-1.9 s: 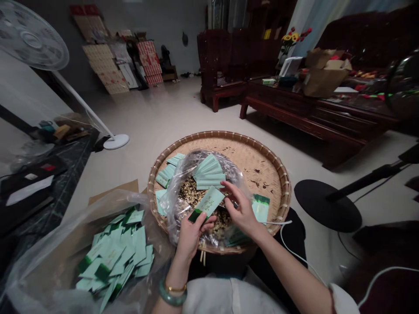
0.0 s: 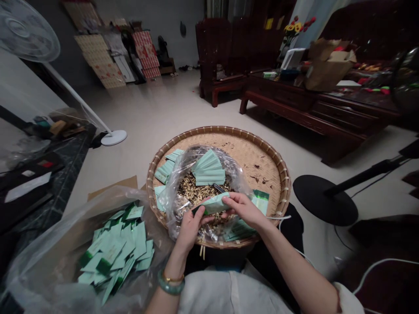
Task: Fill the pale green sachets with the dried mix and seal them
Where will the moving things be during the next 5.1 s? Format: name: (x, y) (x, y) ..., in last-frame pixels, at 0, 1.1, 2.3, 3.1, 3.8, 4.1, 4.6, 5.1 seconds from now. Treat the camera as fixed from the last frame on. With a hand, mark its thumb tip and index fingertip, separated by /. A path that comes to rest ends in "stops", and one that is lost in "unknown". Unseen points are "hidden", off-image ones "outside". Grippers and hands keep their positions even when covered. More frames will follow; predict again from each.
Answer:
pale green sachet: (211, 205) (203, 203) (198, 203) (201, 202) (203, 203) (203, 205) (199, 202) (193, 203)
left hand: (205, 206)/(210, 199) (204, 210)/(199, 194) (200, 209)/(192, 193) (201, 209)/(196, 193) (204, 209)/(201, 193) (204, 209)/(200, 192) (201, 207)/(193, 192) (198, 207)/(188, 194)
right hand: (220, 201)/(213, 205) (225, 209)/(220, 211) (215, 215)/(205, 209) (216, 197)/(215, 189) (215, 198)/(201, 192) (211, 200)/(199, 192) (219, 193)/(213, 188) (208, 219)/(203, 211)

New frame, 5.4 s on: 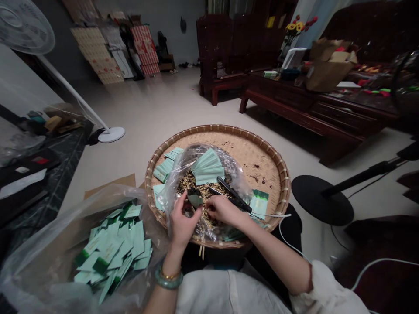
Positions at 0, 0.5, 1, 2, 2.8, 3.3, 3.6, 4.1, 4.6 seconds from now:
pale green sachet: (194, 201) (199, 201) (201, 202) (190, 206) (199, 203) (201, 203) (207, 204) (211, 211) (206, 206)
left hand: (198, 206)/(189, 192) (202, 206)/(196, 190) (205, 206)/(199, 191) (196, 207)/(187, 191) (201, 208)/(196, 189) (204, 208)/(198, 190) (208, 209)/(202, 193) (212, 212)/(208, 208) (201, 201)/(202, 203)
right hand: (211, 212)/(206, 212) (208, 196)/(202, 187) (207, 204)/(204, 203) (210, 209)/(203, 209) (216, 195)/(211, 194) (207, 202)/(204, 188) (212, 196)/(209, 195) (213, 188)/(212, 191) (205, 202)/(214, 210)

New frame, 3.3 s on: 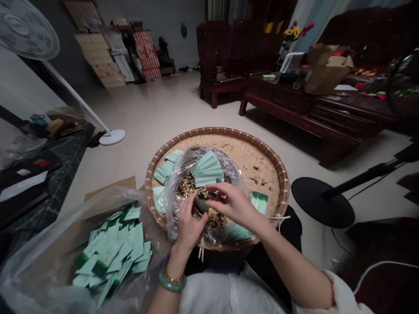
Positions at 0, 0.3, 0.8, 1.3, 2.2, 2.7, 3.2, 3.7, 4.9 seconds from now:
pale green sachet: (200, 204) (206, 205) (210, 212) (205, 207) (208, 212) (201, 209) (199, 208) (204, 213) (206, 217)
black handheld heat sealer: (232, 198) (232, 198) (232, 198) (232, 198) (226, 194) (223, 192) (231, 184) (221, 192) (221, 192)
left hand: (204, 210)/(197, 191) (208, 211)/(201, 195) (211, 213)/(208, 210) (201, 203)/(202, 204) (217, 221)/(213, 220) (212, 213)/(208, 210) (207, 213)/(205, 206) (213, 218)/(209, 211) (217, 227)/(211, 220)
right hand: (206, 204)/(203, 190) (212, 198)/(208, 197) (212, 189)/(211, 192) (204, 204)/(213, 211) (209, 190)/(209, 193) (225, 201)/(225, 187) (233, 195)/(232, 177) (223, 198)/(218, 199) (221, 205)/(218, 207)

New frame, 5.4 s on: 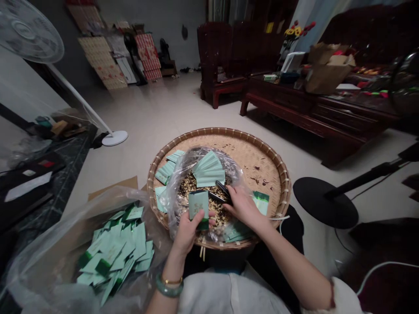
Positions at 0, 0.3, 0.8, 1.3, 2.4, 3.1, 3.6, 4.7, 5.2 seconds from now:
pale green sachet: (199, 209) (199, 209) (207, 215) (205, 212) (206, 209) (207, 209) hidden hidden hidden
pale green sachet: hidden hidden hidden hidden hidden hidden hidden (206, 182) (205, 198)
left hand: (206, 209)/(209, 211) (203, 205)/(206, 207) (216, 212)/(215, 213) (216, 215)/(215, 215) (202, 204)/(209, 210) (202, 204)/(207, 210) unknown
right hand: (226, 204)/(226, 186) (226, 198)/(225, 185) (224, 207)/(217, 195) (222, 204)/(217, 197) (220, 199)/(217, 195) (219, 199)/(217, 194) (223, 189)/(219, 188) (219, 181)/(216, 180) (221, 189)/(212, 189)

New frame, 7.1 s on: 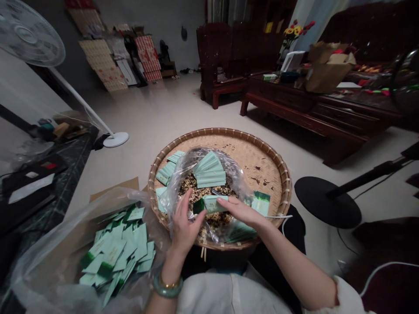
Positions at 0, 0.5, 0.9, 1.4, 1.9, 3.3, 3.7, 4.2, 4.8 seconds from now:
pale green sachet: (211, 204) (196, 202) (189, 196) (202, 180) (186, 195) stops
left hand: (204, 210)/(197, 192) (196, 209)/(198, 192) (189, 202)/(183, 189) (203, 187)/(200, 171) (191, 201)/(187, 193) (190, 203)/(187, 194) (194, 203)/(190, 194) (193, 204)/(189, 195) (193, 204)/(188, 197)
right hand: (215, 199)/(212, 210) (218, 192)/(210, 198) (190, 243)/(192, 234) (198, 216)/(199, 223) (209, 218)/(208, 225) (214, 219)/(204, 212) (226, 220)/(219, 219) (204, 216)/(192, 202) (210, 215)/(202, 208)

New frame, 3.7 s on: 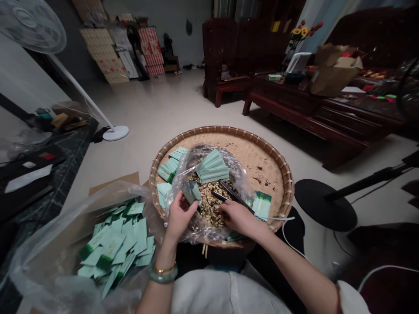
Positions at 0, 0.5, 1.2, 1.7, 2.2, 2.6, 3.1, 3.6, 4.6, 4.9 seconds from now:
pale green sachet: (191, 194) (190, 193) (191, 194) (195, 195) (195, 195) (195, 195) (203, 197) (204, 199) (203, 200) (198, 201)
left hand: (199, 200)/(194, 191) (198, 201)/(192, 192) (197, 201)/(192, 194) (200, 203)/(193, 190) (198, 202)/(192, 190) (198, 202)/(192, 190) (203, 205)/(199, 190) (205, 205)/(204, 190) (204, 205)/(201, 191) (203, 206)/(199, 192)
right hand: (229, 219)/(221, 217) (207, 214)/(195, 199) (212, 213)/(204, 205) (215, 206)/(210, 199) (211, 210)/(197, 201) (212, 211)/(205, 206) (224, 195)/(219, 187) (218, 195)/(208, 193) (213, 189)/(209, 188) (220, 191)/(219, 187)

